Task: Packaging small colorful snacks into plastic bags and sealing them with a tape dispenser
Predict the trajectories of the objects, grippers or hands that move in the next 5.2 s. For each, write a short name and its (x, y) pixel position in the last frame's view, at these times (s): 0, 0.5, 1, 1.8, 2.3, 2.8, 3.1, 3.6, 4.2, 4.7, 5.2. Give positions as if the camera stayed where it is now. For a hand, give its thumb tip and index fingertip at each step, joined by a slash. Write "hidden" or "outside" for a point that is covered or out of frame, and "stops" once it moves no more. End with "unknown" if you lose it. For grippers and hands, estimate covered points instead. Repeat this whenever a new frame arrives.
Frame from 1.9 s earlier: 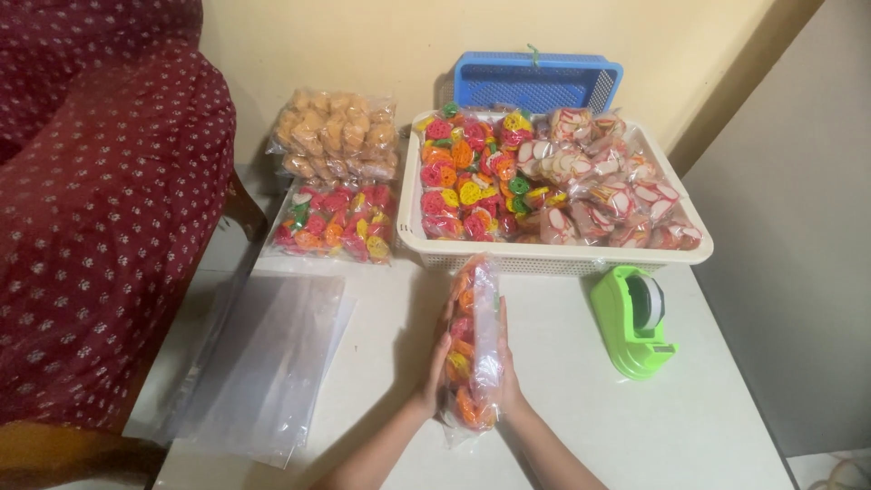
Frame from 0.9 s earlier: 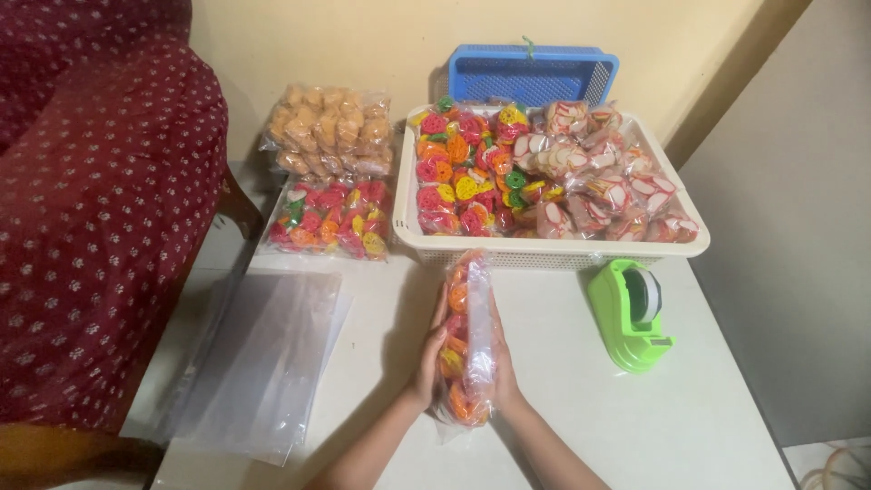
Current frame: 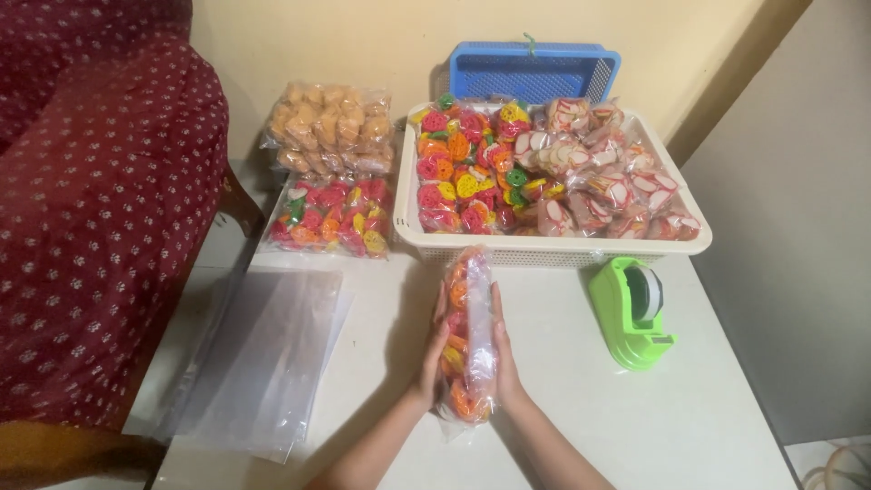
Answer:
large filled bag of colorful snacks: (467, 336) (467, 338) (471, 347) (454, 355) (453, 357) (442, 378) (441, 378) (439, 383) (389, 354) (311, 185) (328, 187)
left hand: (446, 320)/(446, 278) (447, 322)/(447, 282) (467, 324)/(447, 285) (454, 330)/(457, 299) (450, 338)/(448, 304) (446, 358)/(448, 321) (446, 359)/(446, 325) (373, 356)/(369, 330) (326, 357)/(322, 335) (254, 182)/(247, 171) (276, 178)/(272, 168)
right hand: (496, 320)/(495, 284) (493, 320)/(495, 285) (487, 309)/(461, 291) (458, 325)/(455, 293) (454, 329)/(447, 296) (445, 374)/(453, 327) (445, 382)/(447, 334) (528, 358)/(544, 330) (437, 365)/(465, 318) (333, 192)/(363, 148) (358, 181)/(375, 159)

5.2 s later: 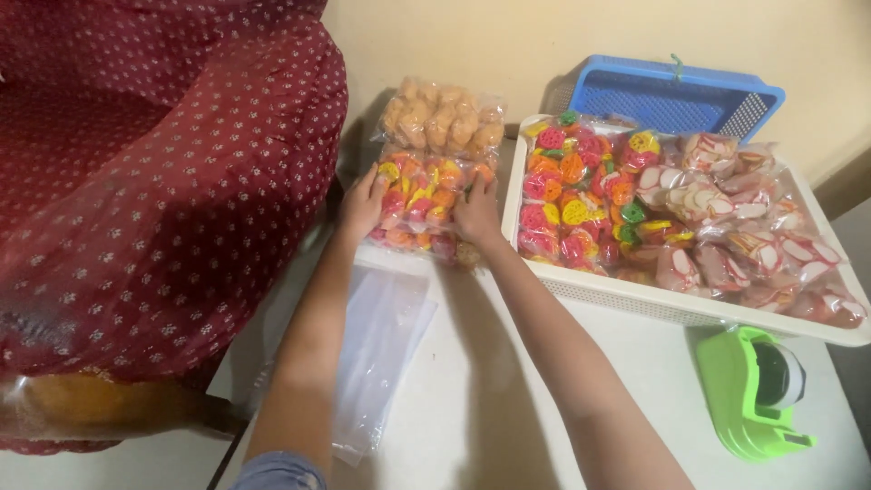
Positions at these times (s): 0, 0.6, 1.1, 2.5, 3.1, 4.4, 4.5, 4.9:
clear plastic bag: (357, 357) (357, 357) (341, 367) (446, 387) (468, 396) (541, 396) (548, 407) (554, 430)
left hand: (382, 178)/(377, 166) (378, 209)/(374, 186) (402, 341)/(396, 309) (425, 304)/(431, 294) (413, 345)/(415, 318) (458, 388)/(473, 363) (463, 395)/(476, 362) (489, 408)/(506, 373)
right hand: (459, 192)/(479, 171) (442, 229)/(444, 191) (405, 330)/(412, 293) (519, 297)/(497, 305) (527, 362)/(516, 333) (652, 359)/(655, 328) (665, 354)/(678, 328) (658, 354)/(658, 330)

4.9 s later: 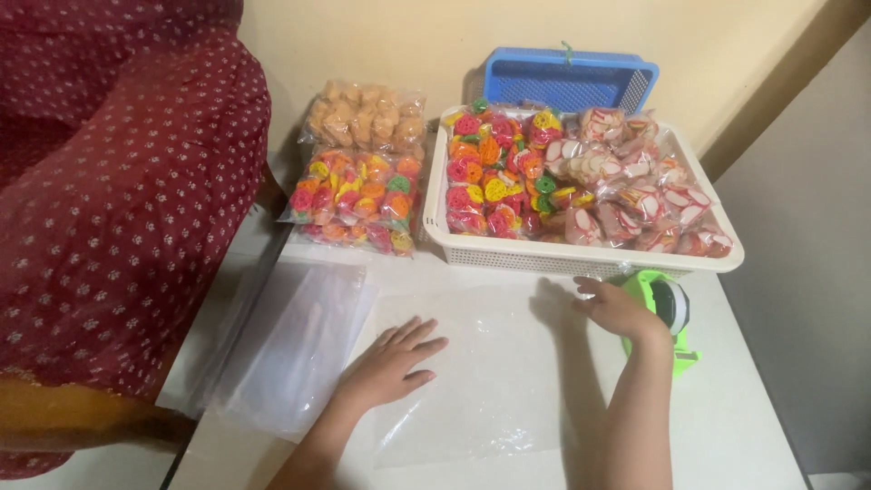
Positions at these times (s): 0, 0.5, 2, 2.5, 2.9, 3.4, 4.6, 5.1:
clear plastic bag: (476, 374) (502, 390) (486, 330) (479, 336) (464, 338) (476, 350) (480, 362) (482, 368)
left hand: (430, 373)/(445, 340) (495, 448)/(508, 412) (449, 273)/(436, 303) (501, 297)/(509, 277) (576, 380)/(585, 358) (480, 302)/(481, 273) (453, 353)/(459, 322) (442, 343)/(452, 337)
right hand: (574, 303)/(577, 284) (466, 349)/(459, 346) (604, 308)/(604, 281) (541, 316)/(512, 311) (486, 318)/(469, 312) (454, 315)/(440, 304) (445, 365)/(440, 330) (428, 416)/(411, 394)

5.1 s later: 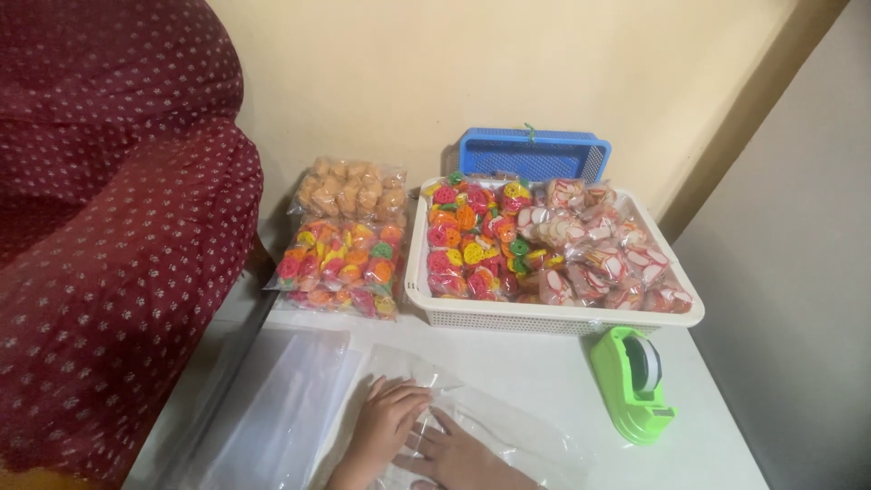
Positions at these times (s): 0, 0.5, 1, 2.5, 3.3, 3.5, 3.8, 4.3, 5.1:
clear plastic bag: (463, 429) (463, 426) (472, 431) (465, 429) (474, 415) (468, 411) (466, 410) (470, 413) (473, 423)
packet of red-edged white crackers: (555, 229) (555, 229) (555, 229) (555, 229) (548, 221) (547, 217) (554, 204) (638, 234) (647, 245)
left hand: (422, 404)/(431, 398) (426, 408)/(435, 400) (430, 411)/(441, 399) (397, 387)/(404, 382) (408, 395)/(414, 388) (409, 397)/(413, 390) (410, 398)/(416, 391) stops
right hand: (409, 484)/(391, 460) (417, 448)/(413, 411) (392, 446)/(385, 396) (525, 463)/(502, 455) (521, 245)/(522, 199) (512, 242)/(522, 195) (524, 207)/(539, 190) (615, 218)/(638, 223) (529, 278)/(540, 274)

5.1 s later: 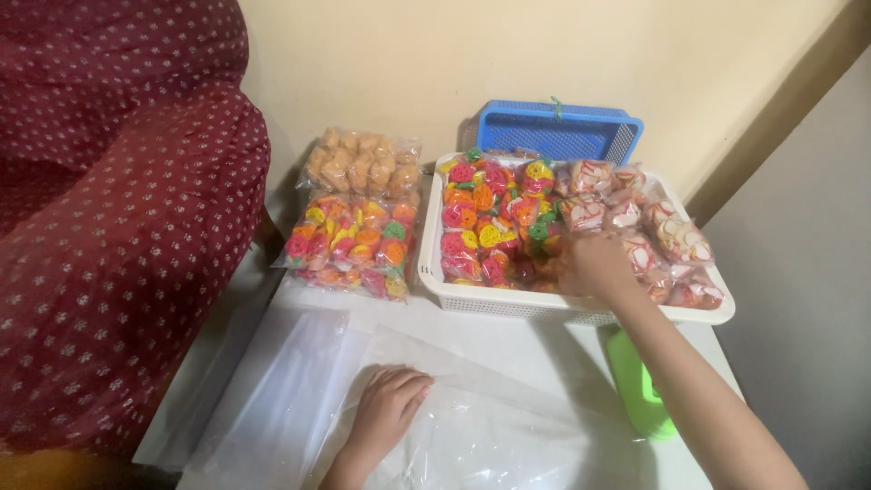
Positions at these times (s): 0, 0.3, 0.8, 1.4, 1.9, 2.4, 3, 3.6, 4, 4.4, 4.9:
small packet of colorful wheel snacks: hidden hidden (541, 241) (648, 349) (539, 445) (445, 445) stops
left hand: (426, 389)/(432, 384) (426, 390)/(432, 384) (419, 385)/(425, 380) (394, 367)/(401, 361) (406, 375)/(414, 368) (413, 380)/(421, 372) stops
right hand: (549, 268)/(560, 265) (541, 260)/(540, 245) (557, 251)/(549, 254) (654, 313)/(650, 322) (523, 419)/(516, 413) (505, 425)/(483, 406) (542, 288)/(539, 284) (545, 287)/(548, 286) (547, 284)/(552, 278) (525, 283)/(553, 287) (527, 260)/(548, 271)

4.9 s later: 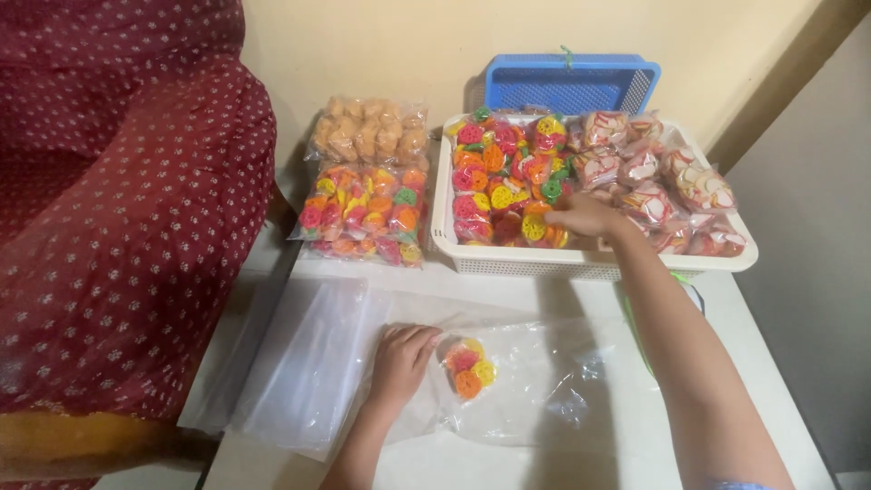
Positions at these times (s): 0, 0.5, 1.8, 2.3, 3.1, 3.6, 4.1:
clear plastic bag: (501, 378) (503, 375) (506, 375) (504, 382) (504, 379) (497, 381) (479, 367)
small packet of colorful wheel snacks: (543, 226) (632, 230) (499, 335) (485, 360) (476, 354) stops
right hand: (540, 215)/(563, 225) (655, 228)/(632, 223) (516, 347)/(509, 330) (504, 354)/(485, 347) (597, 344)/(581, 335) (517, 248)/(516, 241) (455, 244)/(471, 218)

